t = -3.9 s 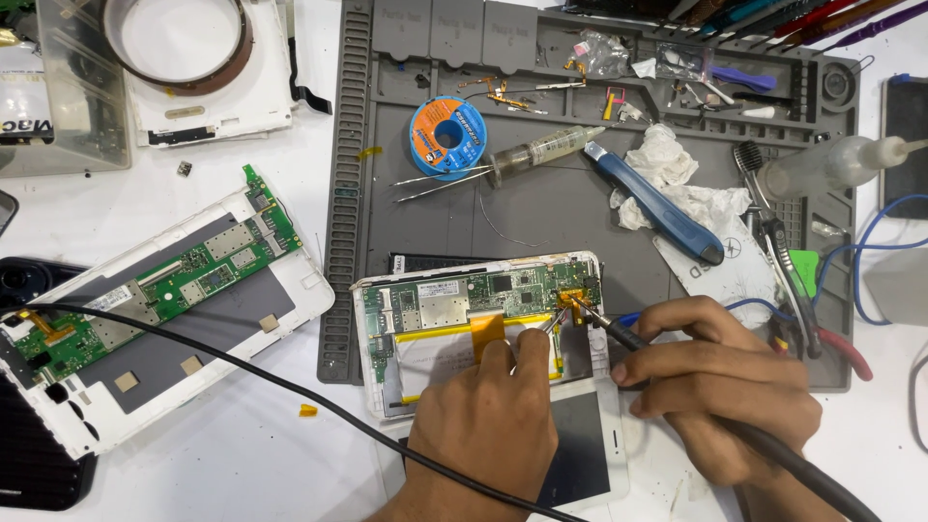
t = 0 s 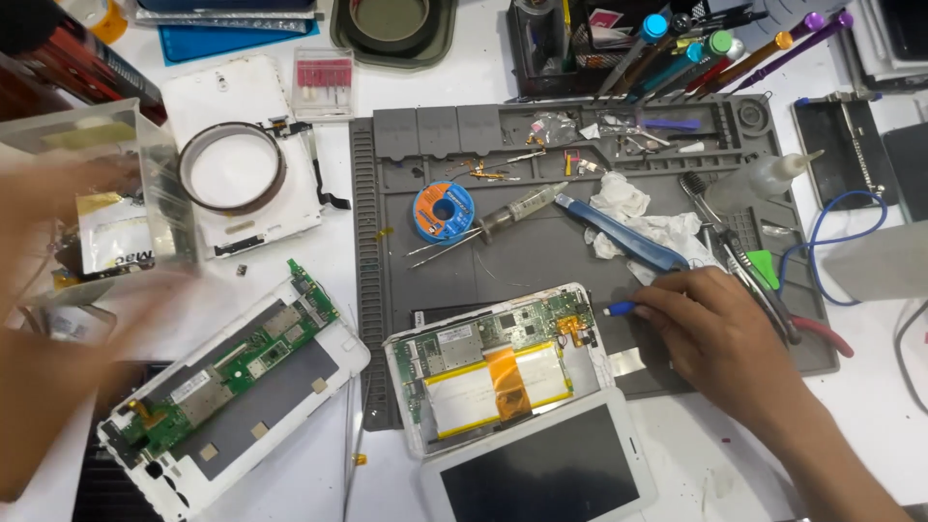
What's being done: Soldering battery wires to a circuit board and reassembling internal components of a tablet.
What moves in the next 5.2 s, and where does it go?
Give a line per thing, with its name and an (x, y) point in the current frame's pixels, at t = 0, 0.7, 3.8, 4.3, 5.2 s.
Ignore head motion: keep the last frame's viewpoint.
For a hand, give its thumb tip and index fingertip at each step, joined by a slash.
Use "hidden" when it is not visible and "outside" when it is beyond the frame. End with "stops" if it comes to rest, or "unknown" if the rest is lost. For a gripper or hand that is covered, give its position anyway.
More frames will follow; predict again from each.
left hand: (304, 347)/(249, 234) (415, 455)/(392, 334) unknown
right hand: (646, 311)/(636, 291) (641, 310)/(624, 293) (666, 452)/(655, 442) (664, 453)/(654, 444) (660, 448)/(653, 447)

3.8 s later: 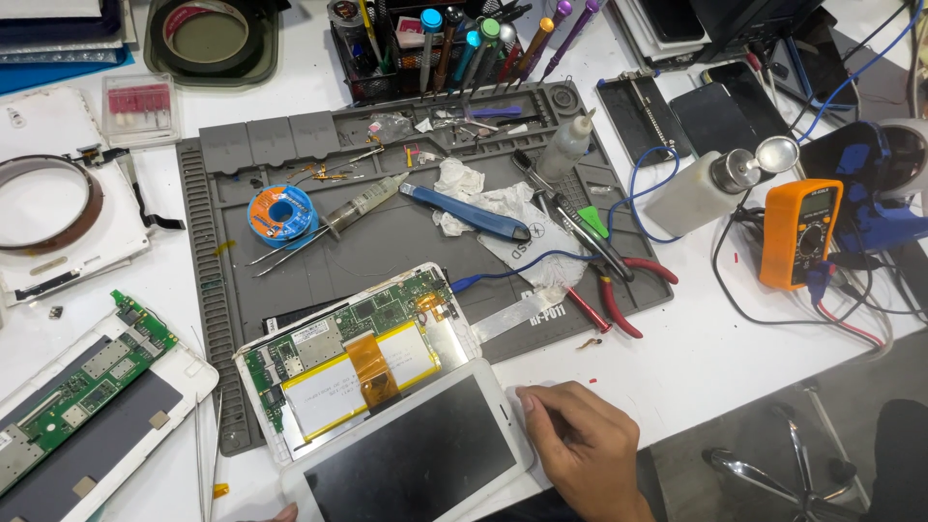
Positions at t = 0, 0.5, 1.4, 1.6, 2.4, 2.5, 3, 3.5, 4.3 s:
right hand: (528, 397)/(520, 393) (526, 399)/(519, 394) (524, 396)/(521, 398) (526, 395)/(521, 397) (539, 393)/(542, 382) (553, 391)/(553, 381) (509, 206)/(510, 194) (463, 256)/(454, 249) (464, 256)/(453, 248)

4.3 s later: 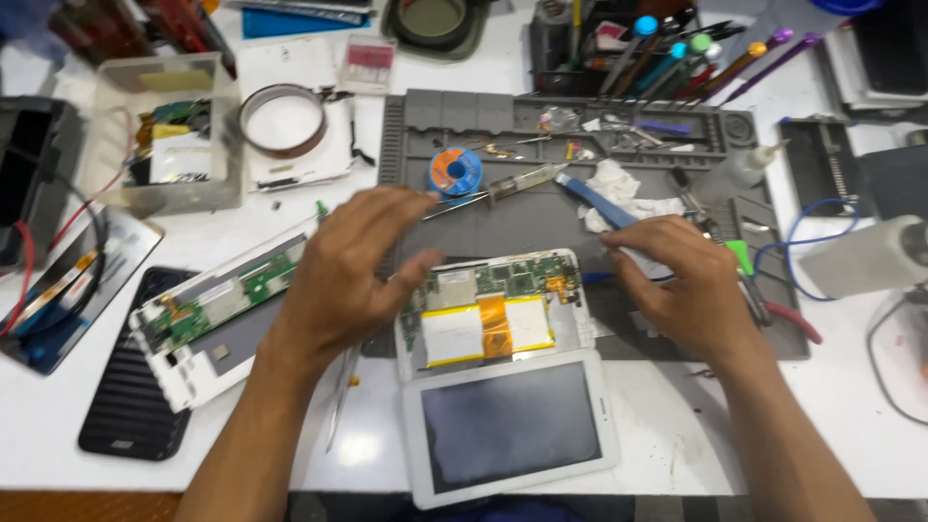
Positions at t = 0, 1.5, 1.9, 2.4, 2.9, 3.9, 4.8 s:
left hand: (433, 255)/(431, 202) (396, 239)/(393, 208) (395, 237)/(397, 210) (397, 239)/(398, 213) stops
right hand: (612, 255)/(605, 244) (611, 261)/(604, 252) (606, 278)/(602, 270) (604, 286)/(603, 278) (607, 291)/(595, 272) (570, 429)/(533, 437) (662, 253)/(645, 244)

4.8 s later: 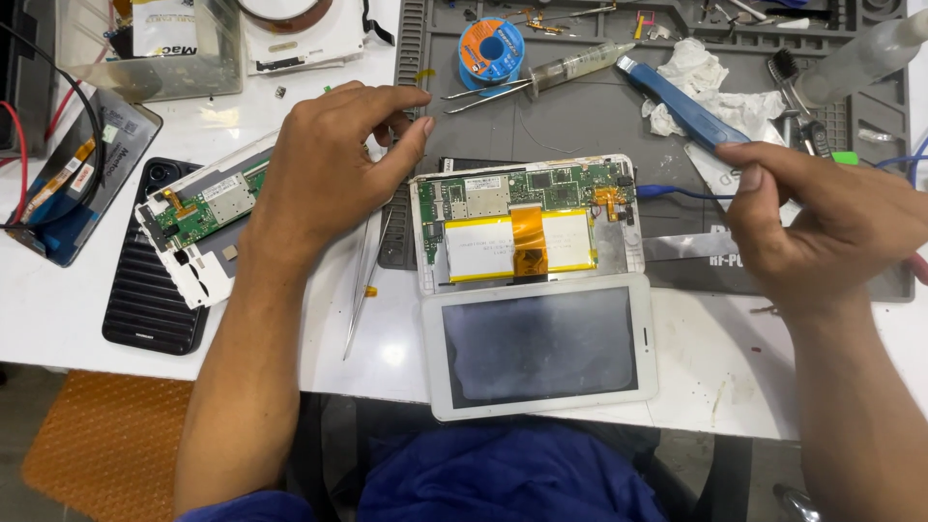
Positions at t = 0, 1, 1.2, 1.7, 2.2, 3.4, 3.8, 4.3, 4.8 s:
blue charging cable: (892, 161) (892, 161) (892, 161) (892, 161) (892, 161) outside outside stops
left hand: (423, 128)/(427, 101) (461, 150)/(460, 119) (466, 145)/(466, 116) (440, 150)/(447, 118) (419, 132)/(431, 102) (380, 109)/(388, 88) (379, 107)/(386, 86) stops
right hand: (757, 159)/(734, 148) (778, 125)/(769, 130) (734, 128)/(732, 130) (725, 145)/(719, 133) (713, 138)/(721, 124) (665, 197)/(661, 192) (711, 171)/(698, 168) (707, 171)/(691, 168) (699, 174)/(691, 153)

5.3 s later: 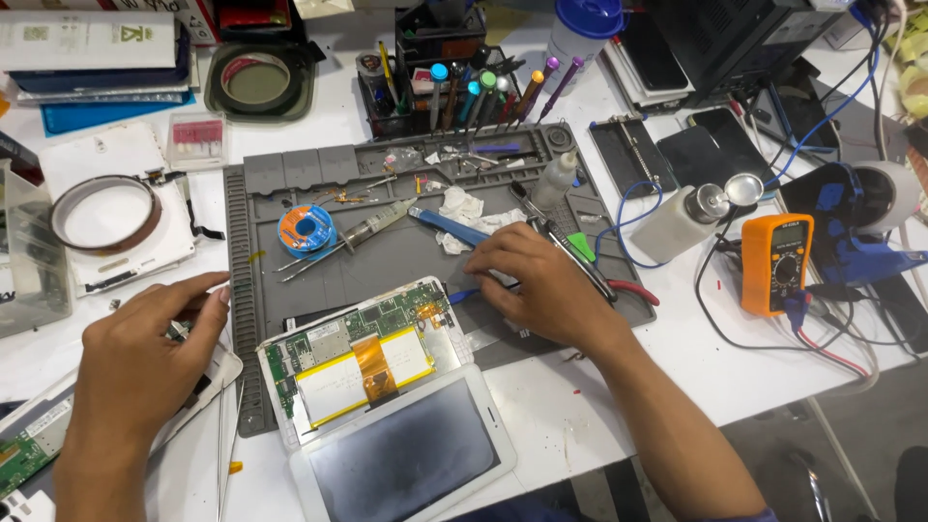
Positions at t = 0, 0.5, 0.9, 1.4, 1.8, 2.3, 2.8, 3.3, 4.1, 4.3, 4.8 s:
long green circuit board: (44, 432) (44, 432) (44, 432) (44, 432) (44, 432) (44, 432) (44, 432) (44, 432) (44, 432) (44, 432) (149, 341)
white tablet frame with gray panel: (188, 394) (188, 394) (188, 394) (188, 394) (188, 394) (188, 394) (188, 394) (188, 394) (188, 394) (188, 394) (168, 394)
left hand: (218, 299)/(223, 279) (206, 295)/(211, 277) (175, 280)/(176, 273) (93, 290)/(105, 257) (154, 304)/(155, 276) (189, 304)/(180, 274) (279, 324)/(284, 298) (269, 317)/(273, 297) (231, 312)/(232, 287) (216, 310)/(214, 285) (169, 330)/(159, 287)
right hand: (476, 279)/(466, 271) (468, 293)/(455, 283) (456, 305)/(443, 295) (467, 296)/(454, 283) (470, 288)/(458, 281) (474, 283)/(465, 275) (469, 292)/(458, 283) stops

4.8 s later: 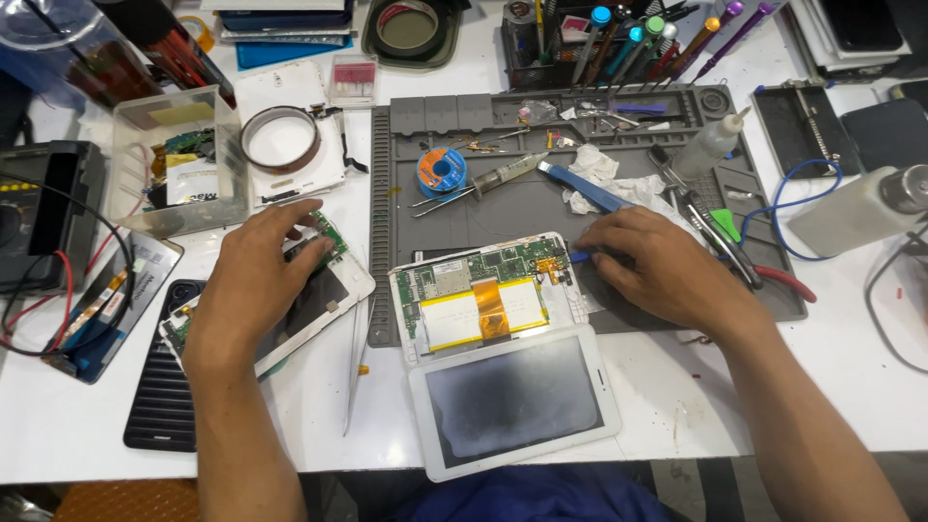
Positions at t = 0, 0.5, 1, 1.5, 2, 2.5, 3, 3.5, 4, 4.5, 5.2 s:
long green circuit board: (307, 249) (288, 259) (276, 238) (294, 243) (308, 258) stops
left hand: (322, 243)/(316, 205) (301, 273)/(288, 237) (283, 249)/(284, 224) (308, 257)/(307, 227) (324, 279)/(324, 235) (314, 284)/(319, 234) (324, 279)/(319, 226) (329, 274)/(317, 228) stops

